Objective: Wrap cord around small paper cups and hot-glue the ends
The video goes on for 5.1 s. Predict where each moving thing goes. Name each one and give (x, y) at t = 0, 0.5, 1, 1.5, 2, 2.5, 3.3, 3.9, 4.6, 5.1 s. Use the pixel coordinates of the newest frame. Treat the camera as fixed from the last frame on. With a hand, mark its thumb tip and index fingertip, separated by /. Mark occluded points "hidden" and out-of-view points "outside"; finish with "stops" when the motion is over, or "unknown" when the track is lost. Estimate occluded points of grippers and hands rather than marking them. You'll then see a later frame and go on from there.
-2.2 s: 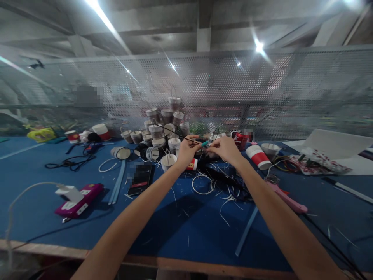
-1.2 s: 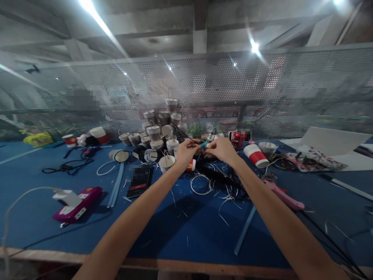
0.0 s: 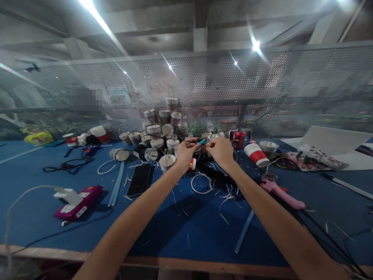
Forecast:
black cord piece with teal tip: (202, 142) (203, 143) (202, 143) (204, 146) (201, 143) (206, 149) (204, 147) (201, 160) (192, 157) (195, 158)
pink hot glue gun: (279, 191) (279, 191) (279, 191) (279, 191) (279, 191) (279, 191) (279, 191) (274, 186) (234, 162) (226, 167)
small grey paper cup: (167, 163) (167, 163) (167, 163) (167, 163) (167, 163) (168, 161) (160, 172) stops
left hand: (203, 143)/(197, 140) (204, 144)/(198, 137) (204, 143)/(197, 137) (204, 146)/(200, 135) (202, 143)/(195, 138) (206, 150)/(201, 146) (203, 147)/(200, 143) (203, 162)/(198, 157) (192, 159)/(191, 154) (195, 160)/(193, 153)
right hand: (206, 146)/(207, 148) (206, 147)/(206, 148) (207, 144)/(207, 147) (206, 148)/(203, 149) (204, 145)/(204, 147) (145, 177)/(147, 159) (190, 162)/(185, 152) (270, 186)/(280, 181) (234, 159)/(226, 168) (221, 167)/(222, 178)

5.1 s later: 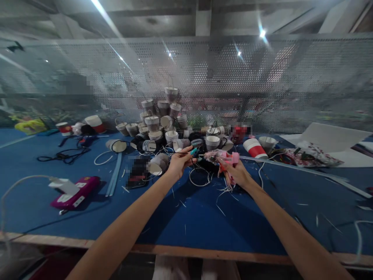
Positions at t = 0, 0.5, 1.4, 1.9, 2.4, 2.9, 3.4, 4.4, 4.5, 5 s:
black cord piece with teal tip: (193, 152) (194, 152) (192, 150) (194, 151) (193, 151) (195, 152) (189, 147) (188, 147) (189, 147) (186, 147)
pink hot glue gun: (226, 161) (223, 161) (250, 177) (272, 189) stops

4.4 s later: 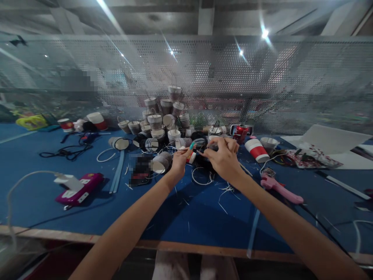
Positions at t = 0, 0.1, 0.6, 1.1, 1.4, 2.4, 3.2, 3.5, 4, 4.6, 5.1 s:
black cord piece with teal tip: (192, 146) (193, 146) (190, 146) (186, 143) (186, 144) (185, 143) stops
left hand: (194, 148)/(194, 148) (195, 150)/(195, 150) (194, 148)/(195, 146) (191, 146)/(191, 144) (190, 146)/(189, 146) (189, 146)/(188, 145) (189, 144)/(189, 145) (187, 145)/(186, 146) stops
right hand: (205, 154)/(205, 156) (205, 146)/(207, 149) (211, 137)/(211, 143) (204, 152)/(203, 157) (202, 159)/(202, 162) (203, 157)/(204, 162) (206, 148)/(207, 155) (200, 161)/(201, 166) (207, 138)/(207, 145) (202, 155)/(201, 160) (205, 143)/(206, 150)

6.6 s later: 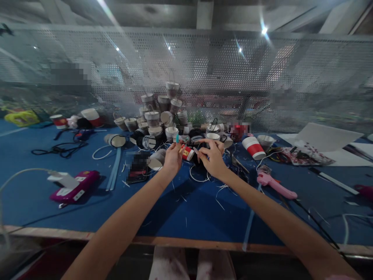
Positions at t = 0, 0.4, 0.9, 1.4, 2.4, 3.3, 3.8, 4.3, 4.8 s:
black cord piece with teal tip: (177, 140) (179, 140) (185, 142) (183, 141) (181, 135) (171, 128) (184, 116) (174, 123) (174, 127)
blue-handled scissors: (240, 166) (240, 166) (240, 166) (240, 166) (240, 166) (244, 154) (247, 145) (227, 159) (203, 169)
left hand: (181, 142)/(179, 143) (183, 142)/(182, 143) (188, 144)/(188, 145) (185, 142)/(186, 144) (184, 137)/(184, 135) (174, 130)/(174, 131) (187, 117)/(184, 120) (177, 125)/(176, 126) (177, 129)/(176, 131)
right hand: (198, 151)/(197, 158) (197, 147)/(198, 157) (198, 138)/(199, 148) (208, 139)/(208, 148) (237, 169)/(243, 166) unknown

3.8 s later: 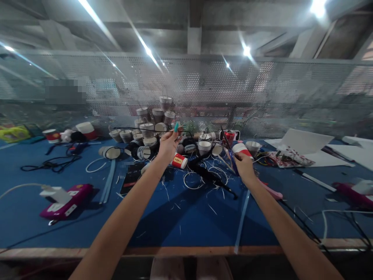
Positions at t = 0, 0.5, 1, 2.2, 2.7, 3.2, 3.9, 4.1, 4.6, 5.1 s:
black cord piece with teal tip: (176, 128) (167, 134) (168, 138) stops
blue-handled scissors: (230, 152) (203, 162) (188, 173) (185, 155) stops
left hand: (178, 129)/(176, 131) (170, 136)/(169, 137) (170, 140)/(169, 141) stops
right hand: (228, 154)/(230, 156) (219, 163)/(204, 178) (203, 162)/(191, 186) (191, 151)/(182, 169) (190, 152)/(185, 169) (190, 154)/(188, 171) (191, 154)/(186, 170) (191, 155)/(188, 170) (192, 155)/(185, 170) (191, 155)/(188, 170)

